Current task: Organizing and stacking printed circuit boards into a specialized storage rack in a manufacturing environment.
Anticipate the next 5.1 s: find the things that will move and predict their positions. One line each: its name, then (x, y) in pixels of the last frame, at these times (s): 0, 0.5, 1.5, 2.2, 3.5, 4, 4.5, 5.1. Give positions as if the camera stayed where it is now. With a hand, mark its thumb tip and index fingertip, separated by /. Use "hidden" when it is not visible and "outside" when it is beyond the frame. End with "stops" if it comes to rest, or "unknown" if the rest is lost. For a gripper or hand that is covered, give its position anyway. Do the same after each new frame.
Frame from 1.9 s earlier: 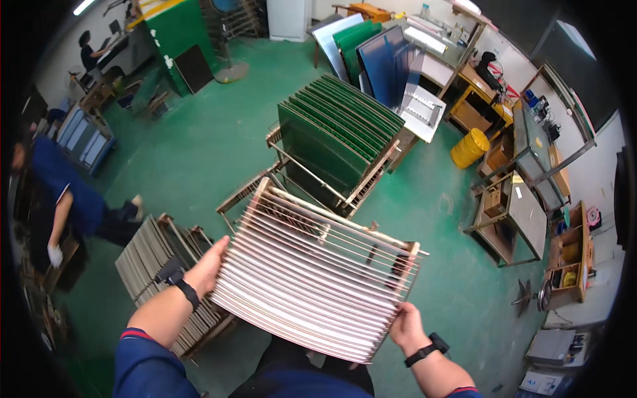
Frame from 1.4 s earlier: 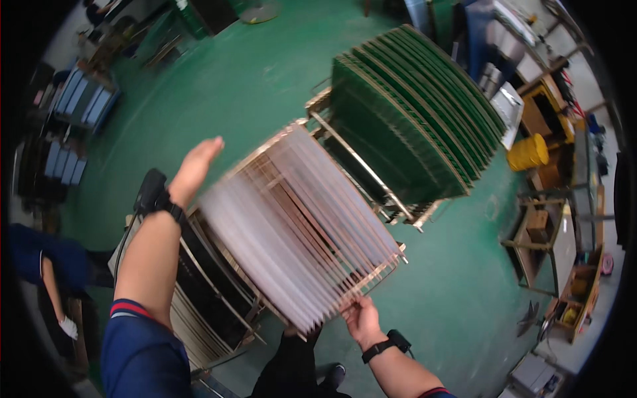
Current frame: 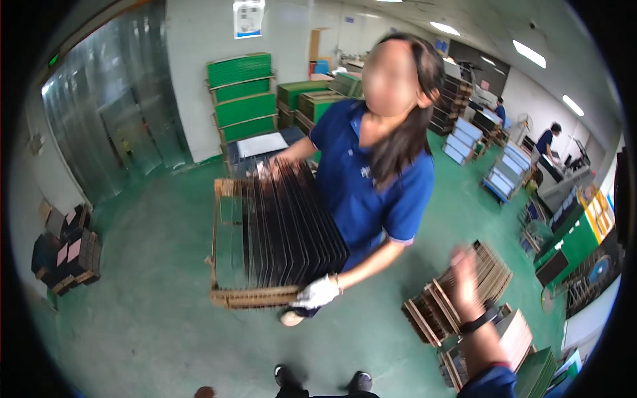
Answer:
clear plastic strip curtain: (119, 104) (119, 104) (119, 104) (119, 104) (134, 86) (110, 132) stops
left hand: (212, 391)/(211, 385) outside/(245, 397) (169, 295)/(170, 299) (131, 183)/(131, 187) (152, 101)/(154, 96) (126, 114)/(125, 112) (161, 102)/(161, 104) (166, 96)/(165, 98)
right hand: (460, 260)/(461, 247) (208, 254)/(198, 230) (149, 185)/(146, 189) (122, 111)/(121, 118) (174, 97)/(174, 96) (214, 110)/(216, 111) (213, 93)/(215, 93) (206, 87)/(207, 89)

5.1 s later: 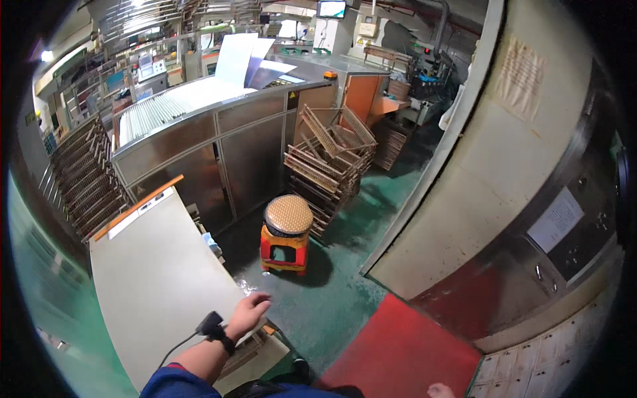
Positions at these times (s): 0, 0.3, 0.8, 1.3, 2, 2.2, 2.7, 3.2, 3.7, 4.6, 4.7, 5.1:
slotted metal rack frame: (337, 135) (337, 135) (337, 135) (337, 135) (331, 136) (334, 132) (325, 108) (262, 134) (204, 198) (169, 180) (174, 171) (174, 171)
left hand: (268, 303)/(269, 297) (292, 265)/(290, 260) (276, 240)/(272, 239) (273, 193)/(270, 193) (326, 132)/(322, 140) (328, 130)/(325, 137) (309, 110)/(308, 115) (242, 180)/(249, 184) (247, 327)/(246, 325) (181, 250)/(168, 260) (189, 235)/(176, 244) (266, 220)/(266, 227)
right hand: (433, 388)/(430, 389) (449, 360)/(446, 359) (360, 195)/(358, 196) (376, 164)/(378, 165) (362, 132)/(361, 137) (364, 125)/(361, 131) (361, 96)/(360, 99) (298, 90)/(296, 94) (190, 137)/(182, 141) (249, 61)/(252, 59) (248, 61)/(249, 60) (243, 61)/(245, 65)

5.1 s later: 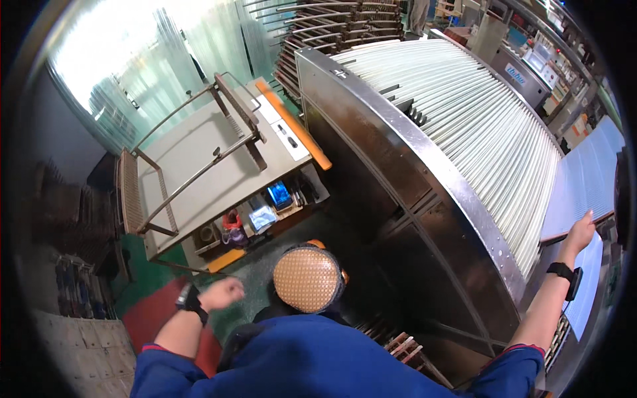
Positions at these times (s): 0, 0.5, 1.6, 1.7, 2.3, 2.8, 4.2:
pair of bluish-white circuit board panels: (587, 184) (564, 128) (570, 79) (557, 78) (447, 143) (468, 162) (516, 106)
left hand: (239, 290)/(238, 287) (257, 310)/(253, 310) (254, 136)/(255, 126) (264, 109)/(265, 93) (314, 100)/(324, 97) (311, 103)/(320, 98) outside
right hand: (591, 210)/(586, 217) (560, 211)/(563, 215) (610, 209)/(604, 193) (616, 208)/(609, 189) (526, 187)/(512, 178) (519, 186)/(504, 185) (556, 206)/(555, 194)

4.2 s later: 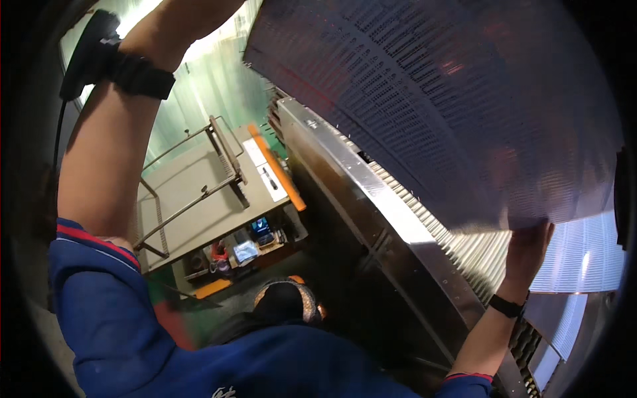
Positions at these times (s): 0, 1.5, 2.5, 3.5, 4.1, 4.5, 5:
pair of bluish-white circuit board panels: (448, 104) (338, 196) (354, 206) (333, 204) (334, 206) (335, 206) (315, 185)
left hand: outside (258, 98)/(263, 88) (256, 104)/(266, 95) (256, 111)/(262, 103) (253, 111)/(258, 102) (256, 111)/(261, 102) (237, 121)/(241, 107)
right hand: (545, 224)/(543, 210) (480, 213)/(487, 190) (480, 214)/(486, 193) (476, 216)/(479, 194) (480, 210)/(479, 188) (481, 206)/(478, 187) (477, 204)/(472, 195)

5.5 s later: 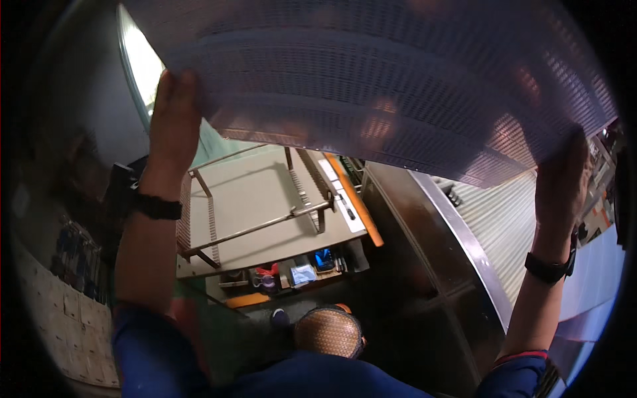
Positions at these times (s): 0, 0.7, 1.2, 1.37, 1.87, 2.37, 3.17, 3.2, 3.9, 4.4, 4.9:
slotted metal rack frame: (254, 209) (238, 190) (252, 202) (255, 206) (261, 218) stops
pair of bluish-white circuit board panels: (368, 80) (218, 106) (221, 117) (227, 120) (234, 122) (235, 124) (232, 122) (232, 123) (236, 124) (238, 126) (226, 122)
left hand: (192, 74)/(196, 69) (160, 137)/(165, 132) (165, 151)/(169, 149) (165, 153)/(171, 151) (168, 154)/(171, 151) (170, 154)/(173, 151) (167, 152)/(169, 148) (168, 151)/(170, 148) (166, 152)/(168, 150) (162, 151)/(164, 150) (179, 140)/(170, 140)
right hand: (577, 151)/(576, 129) (293, 223)/(295, 208) (298, 228)/(297, 217) (301, 227)/(295, 217) (292, 182)/(300, 182) (283, 175)/(291, 176) (297, 124)/(298, 123) (298, 125)/(299, 125) (298, 127)/(298, 126) (300, 123)/(301, 127) (309, 121)/(309, 125)

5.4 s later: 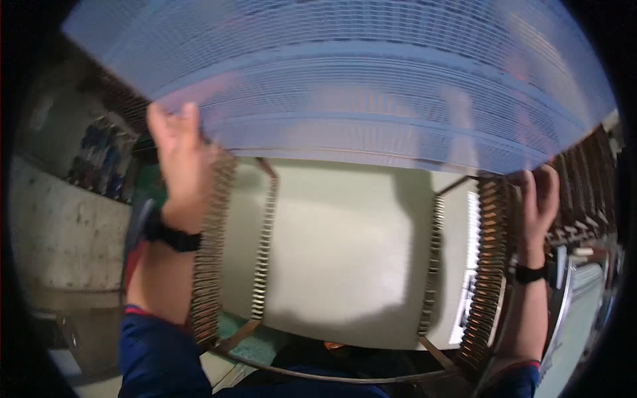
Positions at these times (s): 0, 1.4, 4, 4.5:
pair of bluish-white circuit board panels: (348, 75) (381, 91) (354, 129) (348, 122)
left hand: (187, 106)/(173, 96) (174, 111)/(171, 92) (164, 105)/(174, 98) (159, 107)/(172, 96)
right hand: (529, 175)/(533, 166) (511, 164)/(509, 164) unknown

